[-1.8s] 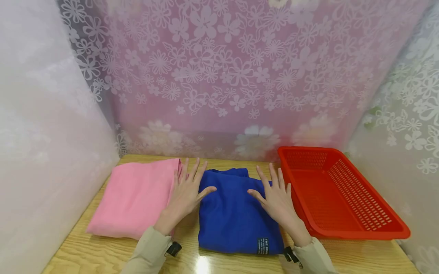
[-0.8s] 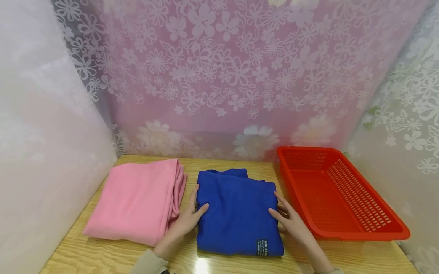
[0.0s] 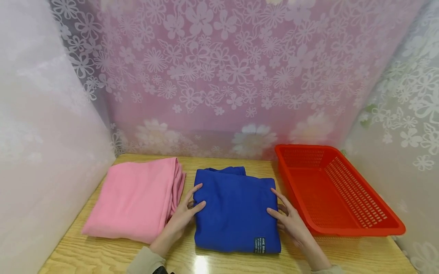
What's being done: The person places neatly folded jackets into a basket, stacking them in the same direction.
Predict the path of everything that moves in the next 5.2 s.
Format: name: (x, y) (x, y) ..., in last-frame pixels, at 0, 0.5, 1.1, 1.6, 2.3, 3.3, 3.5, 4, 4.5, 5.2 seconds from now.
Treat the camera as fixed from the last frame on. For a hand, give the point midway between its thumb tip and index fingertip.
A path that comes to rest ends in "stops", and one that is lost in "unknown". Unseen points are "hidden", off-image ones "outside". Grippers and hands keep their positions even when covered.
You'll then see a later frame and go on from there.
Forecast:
folded blue jacket: (236, 212) (233, 205) (244, 198) (290, 181) (342, 182) (333, 194) (332, 194) (330, 194) (334, 199) (334, 199)
left hand: (209, 192) (202, 184) (209, 174) (251, 161) (304, 168) (309, 181) (309, 181) (308, 192) (310, 196) (249, 174)
right hand: (274, 197) (274, 190) (288, 181) (337, 166) (379, 161) (359, 179) (353, 182) (341, 196) (332, 194) (270, 180)

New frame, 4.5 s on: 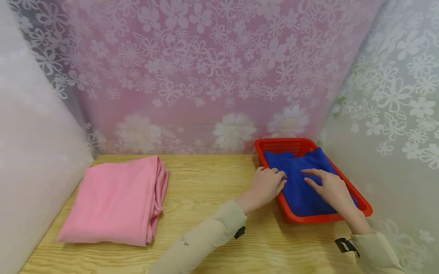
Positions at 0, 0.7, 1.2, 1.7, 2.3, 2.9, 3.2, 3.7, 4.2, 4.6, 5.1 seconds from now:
folded pink jacket: (115, 201) (115, 201) (115, 201) (115, 201) (121, 200) (127, 201) (135, 200) (145, 199) (155, 199) (163, 200) (172, 202)
left hand: (289, 179) (232, 164) (169, 163) (111, 180) (100, 193) (107, 194) (115, 193) (125, 194) (135, 195) (144, 196) (153, 197)
right hand: (307, 176) (252, 167) (196, 176) (158, 191) (144, 206) (152, 207) (159, 206) (169, 205) (182, 204) (190, 206) (200, 209)

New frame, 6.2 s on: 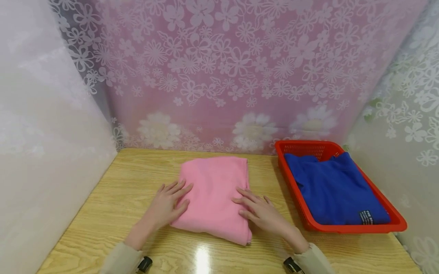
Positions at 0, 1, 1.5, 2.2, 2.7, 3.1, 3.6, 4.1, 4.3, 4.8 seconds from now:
folded pink jacket: (214, 198) (219, 199) (222, 194) (220, 197) (220, 198) (224, 194) (234, 188) (271, 175) (295, 170) (342, 167)
left hand: (196, 192) (198, 189) (196, 180) (193, 182) (194, 180) (196, 176) (203, 169) (236, 156) (257, 152) (305, 157)
right hand: (239, 206) (246, 200) (254, 184) (254, 185) (254, 188) (259, 182) (270, 175) (310, 161) (335, 158) (377, 153)

